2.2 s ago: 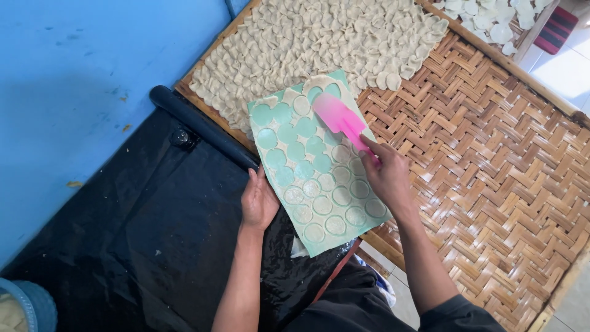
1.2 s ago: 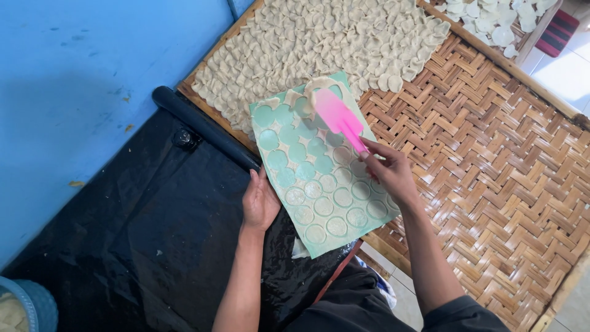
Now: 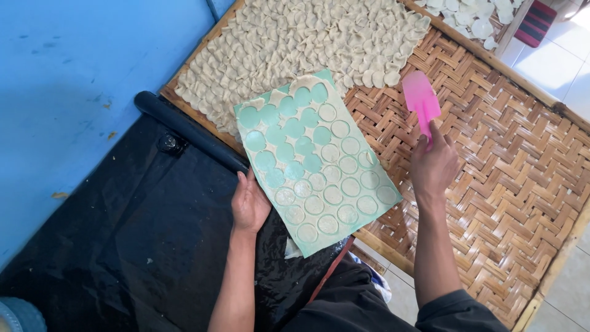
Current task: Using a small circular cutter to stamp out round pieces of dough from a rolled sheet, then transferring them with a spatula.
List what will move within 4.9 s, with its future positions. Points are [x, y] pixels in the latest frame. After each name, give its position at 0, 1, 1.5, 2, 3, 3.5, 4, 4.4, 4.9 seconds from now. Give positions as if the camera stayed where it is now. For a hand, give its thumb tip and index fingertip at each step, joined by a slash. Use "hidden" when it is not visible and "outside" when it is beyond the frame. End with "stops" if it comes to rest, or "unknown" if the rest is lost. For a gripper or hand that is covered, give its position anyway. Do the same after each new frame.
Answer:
pink spatula: [423, 102] [364, 130] [377, 112] [383, 105] [382, 142] [369, 142] [389, 106] [393, 108] [376, 137]
round dough piece: [327, 113] [333, 113] [364, 93] [370, 83] [352, 87] stops
round dough piece: [340, 128] [343, 131] [345, 129] [347, 130] [345, 128] [346, 124] [377, 85] [377, 85] [359, 84]
right hand: [425, 137]/[435, 121] [379, 160]/[381, 144] [391, 152]/[391, 138] [393, 138]/[396, 126] [400, 175]/[402, 157] [389, 175]/[389, 162] [399, 143]/[402, 130] [402, 140]/[406, 125] [395, 169]/[397, 152]

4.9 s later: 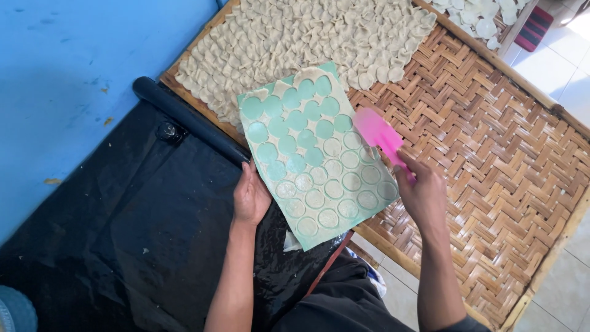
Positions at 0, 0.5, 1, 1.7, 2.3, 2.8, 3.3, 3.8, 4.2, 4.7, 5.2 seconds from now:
pink spatula: [381, 135] [386, 153] [381, 139] [407, 102] [412, 118] [417, 132] [427, 116] [346, 153] [334, 148] [330, 148] [335, 136]
green sheet with stamped dough: [316, 155] [315, 154] [316, 154] [318, 153] [324, 153] [321, 153] [309, 142] [283, 145] [288, 149] [289, 150] [283, 154]
round dough piece: [352, 140] [351, 139] [363, 120] [401, 76] [387, 78] [387, 78] hidden hidden hidden hidden hidden
round dough piece: [332, 148] [330, 146] [333, 146] [335, 145] [341, 145] [337, 144] [328, 130] [290, 128] [295, 134] [296, 135] [291, 138]
round dough piece: [349, 159] [349, 157] [351, 159] [353, 158] [358, 159] [356, 153] [350, 135] [310, 121] hidden hidden hidden
round dough piece: [369, 154] hidden hidden [373, 153] [377, 154] [373, 146] [353, 129] [331, 112] [337, 117] [338, 118] hidden
left hand: [244, 162]/[270, 144] [241, 161]/[267, 142] [242, 161]/[270, 143] [243, 161]/[271, 142] [262, 153]/[280, 141] [283, 157]/[286, 146] [276, 170]/[276, 157] [274, 192]/[258, 174] [278, 198]/[262, 178] [279, 200]/[260, 180] [273, 205]/[257, 184]
right hand: [398, 168]/[401, 151] [406, 186]/[405, 171] [399, 176]/[400, 163] [414, 138]/[419, 123] [419, 157]/[427, 141] [416, 171]/[422, 164] [427, 165]/[431, 157] [368, 192]/[370, 173] [356, 184]/[355, 164] [352, 181]/[350, 163] [360, 177]/[358, 162]

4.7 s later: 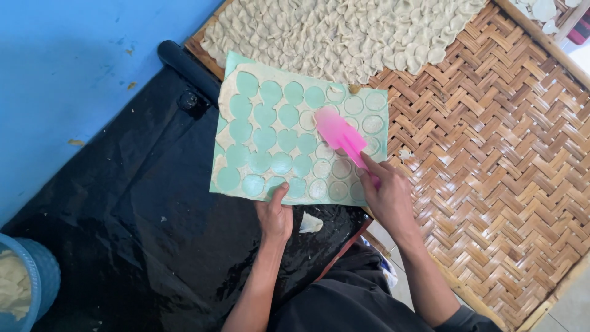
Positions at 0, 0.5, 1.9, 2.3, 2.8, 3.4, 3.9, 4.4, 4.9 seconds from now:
pink spatula: [342, 136] [349, 124] [401, 101] [400, 102] [370, 130] [363, 136] [403, 103] [403, 96] [381, 118]
round dough piece: [308, 120] [302, 123] [389, 78] [386, 79] [372, 80] [372, 80] hidden hidden hidden
round dough piece: hidden hidden [330, 122] [332, 123] [331, 121] [333, 120] [390, 81] [393, 72] [386, 71]
round dough piece: [353, 105] hidden [355, 116] [357, 117] hidden hidden [354, 116] stops
round dough piece: [374, 101] [368, 104] [376, 114] [378, 116] [379, 114] [381, 113] [375, 114] stops
round dough piece: [372, 124] hidden [372, 136] [374, 137] hidden hidden [372, 135] stops
right hand: [362, 172]/[362, 153] [371, 168]/[370, 153] [408, 137]/[415, 123] [412, 136]/[416, 119] [390, 166]/[391, 147] [383, 170]/[384, 154] [410, 144]/[417, 129] [411, 130]/[418, 115] [401, 155]/[402, 142]

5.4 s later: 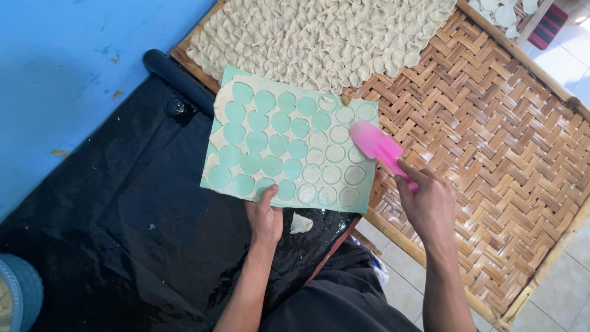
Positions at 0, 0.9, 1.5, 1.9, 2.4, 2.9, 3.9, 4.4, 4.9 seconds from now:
pink spatula: [378, 146] [386, 119] [400, 95] [406, 97] [382, 128] [374, 128] [408, 90] [423, 95] [406, 126]
round dough piece: [345, 114] [347, 114] [345, 115] [343, 115] [344, 115] [346, 114] [398, 67] [392, 69] hidden
round dough piece: [339, 134] [373, 97] [389, 72] [375, 76] [375, 76] [375, 76] hidden hidden hidden
right hand: [398, 178]/[400, 162] [401, 158]/[402, 145] [409, 130]/[413, 116] [414, 135]/[422, 119] [398, 161]/[401, 145] [394, 162]/[397, 148] [416, 127]/[420, 113] [427, 133]/[436, 118] [421, 160]/[424, 145]

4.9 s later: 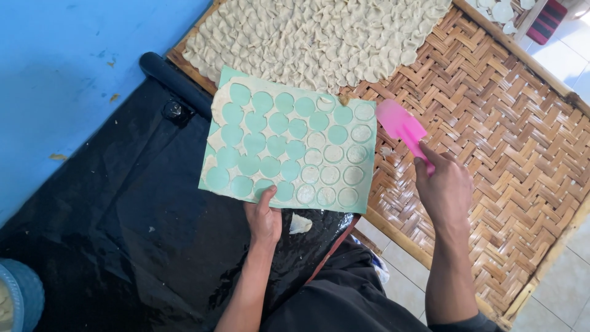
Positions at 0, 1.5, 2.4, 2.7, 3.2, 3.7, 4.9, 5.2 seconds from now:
pink spatula: [403, 125] [465, 42] [466, 44] [401, 109] [409, 146] [393, 144] [449, 41] [457, 43]
green sheet with stamped dough: [289, 142] [296, 140] [297, 138] [300, 134] stops
round dough piece: [364, 112] [468, 18] [460, 14] [460, 14] [460, 14] [460, 14] hidden hidden
round dough piece: [360, 133] [374, 133] [372, 133] [375, 130] [372, 130] [375, 128] [447, 19] [437, 22]
round dough piece: [333, 153] [343, 153] [343, 151] [345, 147] [342, 147] stops
round dough piece: [316, 140] [325, 137] [325, 137] [327, 134] [324, 133] stops
left hand: [273, 189]/[261, 169] [275, 187]/[264, 165] [277, 182]/[266, 162] [279, 178]/[269, 158] stops
right hand: [418, 160]/[422, 145] [460, 84]/[467, 71] [462, 81]/[473, 65] [413, 150]/[415, 137] [423, 179]/[425, 163] [411, 180]/[413, 167] [445, 72]/[454, 62] [453, 79]/[462, 62]

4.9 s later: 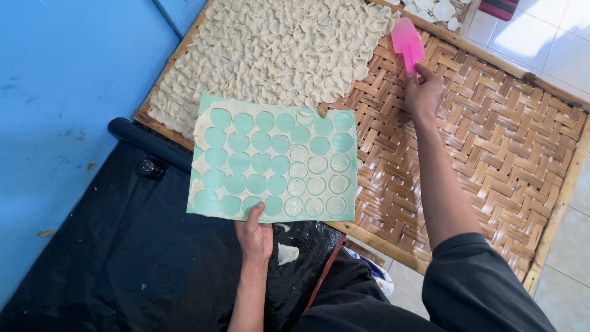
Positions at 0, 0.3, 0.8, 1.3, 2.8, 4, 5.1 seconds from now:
pink spatula: [408, 44] [416, 45] [364, 148] [354, 169] [405, 70] [365, 137] [332, 165]
round dough piece: [317, 164] [316, 165] [316, 166] [316, 167] [394, 51] [370, 58] hidden
right hand: [411, 74]/[418, 62] [420, 80]/[425, 61] [386, 181]/[385, 164] [381, 197]/[378, 181] [408, 109]/[412, 95] [388, 173]/[388, 158] [363, 192]/[358, 176]

